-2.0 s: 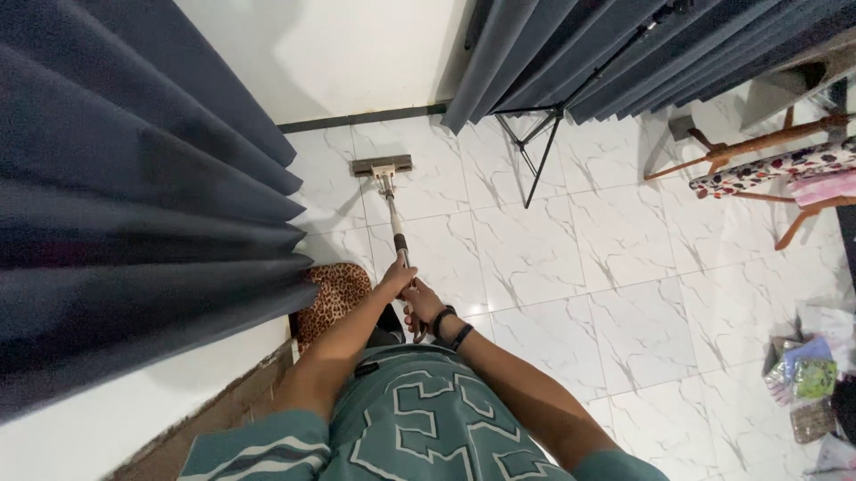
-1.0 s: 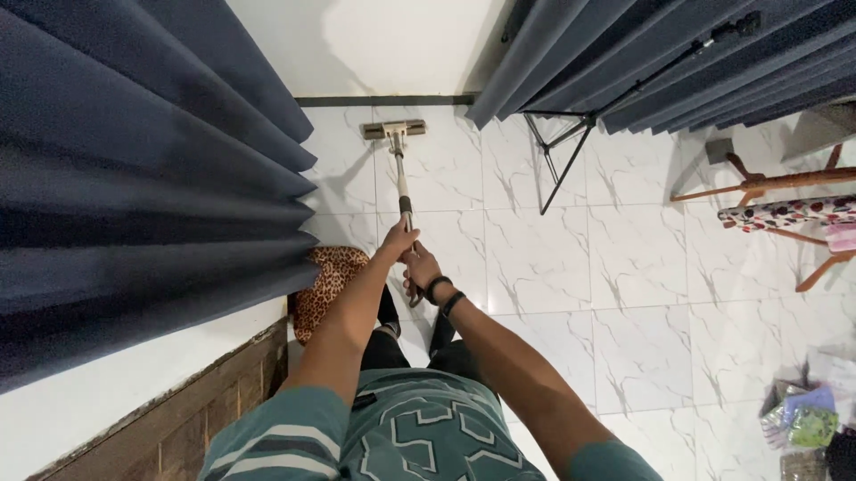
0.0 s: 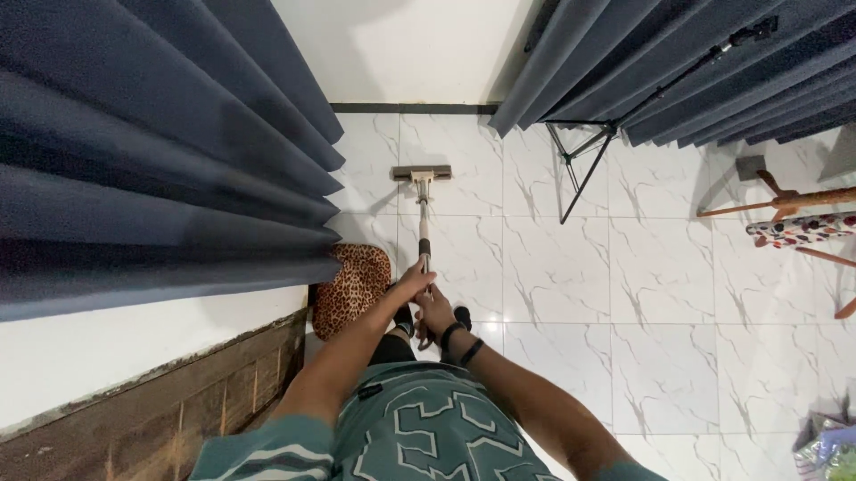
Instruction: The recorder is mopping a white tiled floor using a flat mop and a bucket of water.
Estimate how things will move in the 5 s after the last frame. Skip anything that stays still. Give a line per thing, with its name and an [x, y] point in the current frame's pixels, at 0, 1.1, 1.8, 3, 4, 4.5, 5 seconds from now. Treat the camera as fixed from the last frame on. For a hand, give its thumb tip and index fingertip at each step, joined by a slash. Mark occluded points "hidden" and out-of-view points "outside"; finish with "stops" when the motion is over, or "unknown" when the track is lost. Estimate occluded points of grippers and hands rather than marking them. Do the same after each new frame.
flat sponge mop with long handle: [424, 220] [410, 179] [424, 201] [422, 202] [430, 189] [439, 126] [455, 170]
left hand: [436, 273]/[424, 252] [430, 230]/[416, 215] [441, 252]/[429, 238] [436, 256]/[422, 237] [439, 243]/[427, 222] [446, 183]/[437, 167] [468, 226]/[453, 206]
right hand: [418, 295]/[417, 289] [412, 247]/[407, 248] [427, 273]/[423, 265] [422, 275]/[418, 271] [424, 258]/[422, 252] [432, 188]/[428, 190] [459, 238]/[455, 235]

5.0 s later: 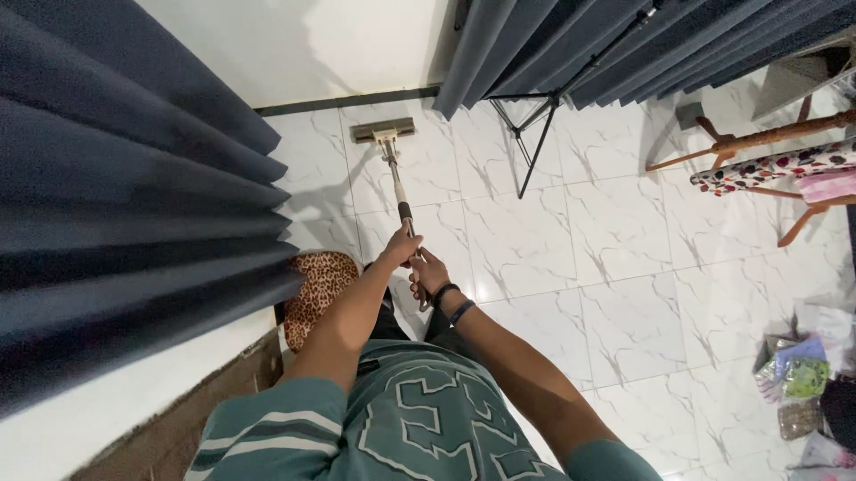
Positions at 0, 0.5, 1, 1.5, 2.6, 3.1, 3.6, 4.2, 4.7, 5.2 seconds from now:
flat sponge mop with long handle: [397, 183] [426, 242] [422, 209] [410, 140] [441, 266] [443, 325] [451, 365] [442, 294] [441, 307] [446, 364]
left hand: [421, 237]/[403, 217] [449, 292]/[430, 270] [440, 259]/[424, 238] [427, 194]/[413, 175] [459, 312]/[442, 286] [460, 366]/[443, 336] [469, 407]/[452, 376] [459, 333]/[441, 310] [458, 347]/[439, 326] [467, 403]/[462, 390]
right hand: [412, 258]/[408, 253] [448, 322]/[442, 313] [435, 282]/[433, 273] [418, 205]/[413, 206] [457, 340]/[450, 336] [458, 406]/[450, 399] [470, 460]/[460, 450] [456, 377]/[449, 373] [454, 395]/[449, 382] [461, 434]/[453, 420]

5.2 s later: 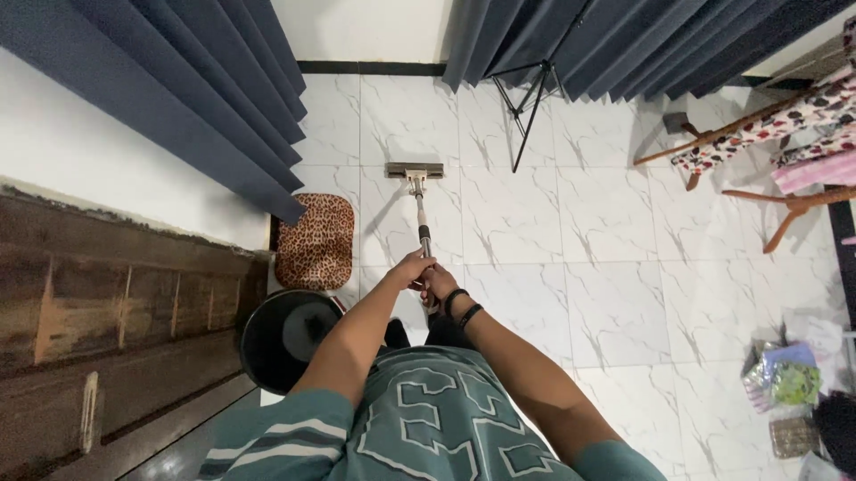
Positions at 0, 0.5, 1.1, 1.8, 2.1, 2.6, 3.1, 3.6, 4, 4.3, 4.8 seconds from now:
flat sponge mop with long handle: [420, 211] [426, 248] [444, 283] [422, 218] [427, 228] [439, 287] [436, 272] [425, 206] [429, 228] [435, 264] [440, 329]
left hand: [435, 258]/[433, 255] [443, 294]/[441, 293] [455, 316]/[441, 303] [433, 259]/[418, 244] [440, 271]/[424, 256] [453, 326]/[437, 307] [445, 317]/[429, 299] [432, 248]/[419, 233] [438, 272]/[422, 255] [444, 305]/[427, 287] [450, 363]/[432, 343]
right hand: [425, 271]/[420, 265] [433, 311]/[430, 308] [454, 359]/[447, 355] [423, 287]/[419, 284] [432, 301]/[434, 289] [449, 370]/[445, 359] [439, 357]/[439, 345] [421, 273]/[419, 267] [427, 301]/[426, 292] [437, 341]/[436, 332] [446, 420]/[444, 411]

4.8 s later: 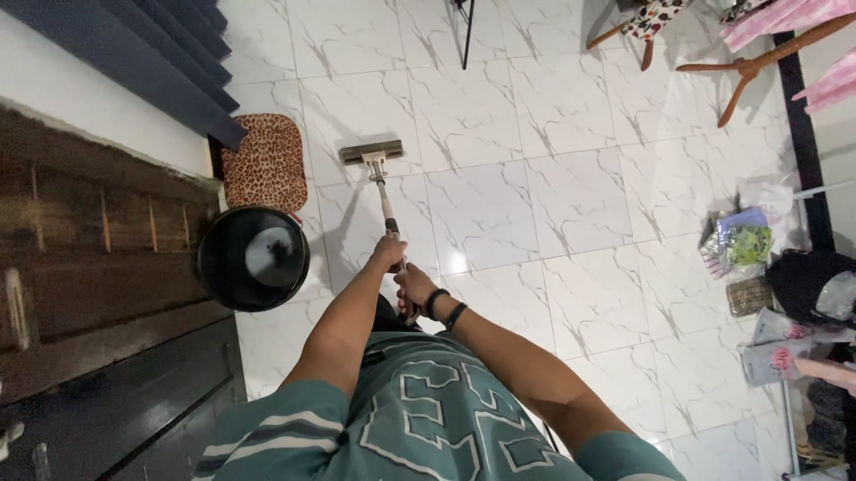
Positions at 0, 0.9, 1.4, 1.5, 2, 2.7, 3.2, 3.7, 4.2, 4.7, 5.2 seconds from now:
flat sponge mop with long handle: [385, 202] [385, 292] [384, 283] [382, 272] [390, 298] [399, 336] [405, 385] [404, 413] [392, 361] [399, 380] [414, 433]
left hand: [405, 241]/[386, 228] [405, 331]/[387, 309] [404, 319]/[386, 301] [400, 308]/[383, 291] [410, 335]/[394, 316] [418, 366]/[399, 346] [426, 413]/[411, 392] [424, 439]/[407, 416] [418, 397]/[401, 373] [422, 413]/[408, 388] [434, 460]/[424, 437]
right hand: [396, 276]/[395, 272] [392, 385]/[392, 377] [391, 380]/[393, 364] [387, 363]/[388, 351] [397, 396]/[397, 385] [408, 436]/[407, 423] outside/[417, 473] outside [407, 453]/[407, 436] [411, 466]/[411, 464] outside

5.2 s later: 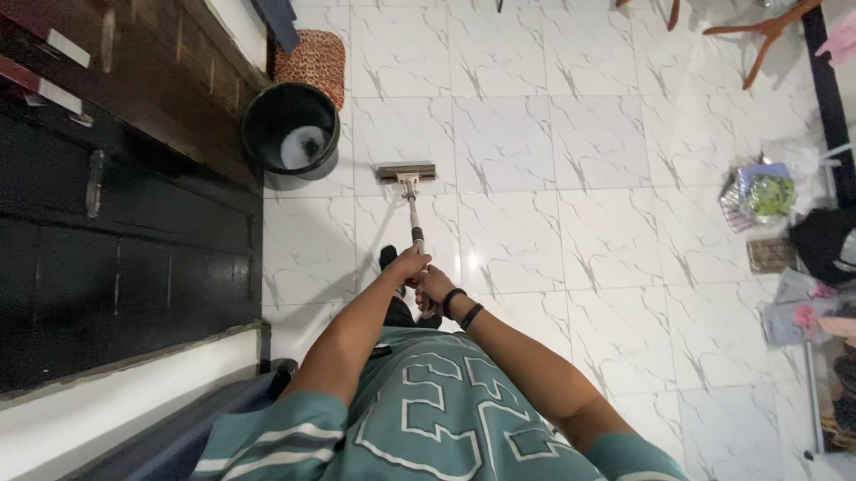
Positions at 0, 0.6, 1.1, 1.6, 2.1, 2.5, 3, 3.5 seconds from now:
flat sponge mop with long handle: [413, 214] [411, 182] [403, 177] [400, 241] [400, 225] [405, 206] [420, 254] [430, 272]
left hand: [429, 255]/[422, 247] [424, 230]/[415, 218] [418, 225]/[413, 221] [422, 291]/[415, 283] [417, 267]/[415, 260] [421, 246]/[419, 243] [436, 286]/[432, 290] [444, 303]/[440, 301]
right hand: [413, 272]/[415, 274] [411, 244]/[411, 240] [403, 238]/[405, 236] [402, 307]/[399, 301] [395, 285]/[392, 284] [403, 267]/[399, 271] [422, 319]/[420, 315] [435, 342]/[433, 334]

